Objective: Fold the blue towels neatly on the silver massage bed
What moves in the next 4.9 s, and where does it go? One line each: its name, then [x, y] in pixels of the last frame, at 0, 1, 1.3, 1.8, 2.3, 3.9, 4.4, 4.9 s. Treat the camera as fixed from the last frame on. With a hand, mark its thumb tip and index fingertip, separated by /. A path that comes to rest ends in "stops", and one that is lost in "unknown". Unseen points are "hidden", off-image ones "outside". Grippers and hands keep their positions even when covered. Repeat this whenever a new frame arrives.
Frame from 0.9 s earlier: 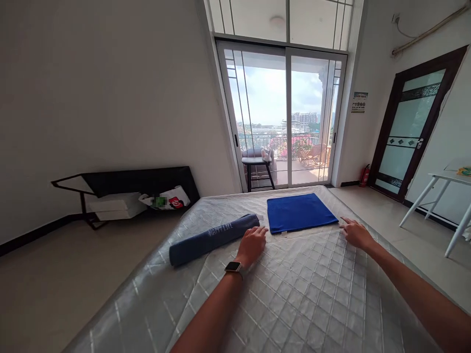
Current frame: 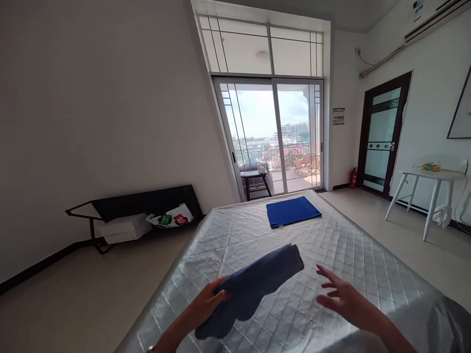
dark navy blue towel: [250, 287] outside outside outside outside hidden [281, 290] [281, 290]
left hand: [228, 287]/[235, 290] outside/[286, 345] outside unknown
right hand: [315, 292]/[311, 271] outside/[292, 350] [323, 334]/[310, 333] [399, 271]/[391, 261] [405, 252]/[405, 258] unknown

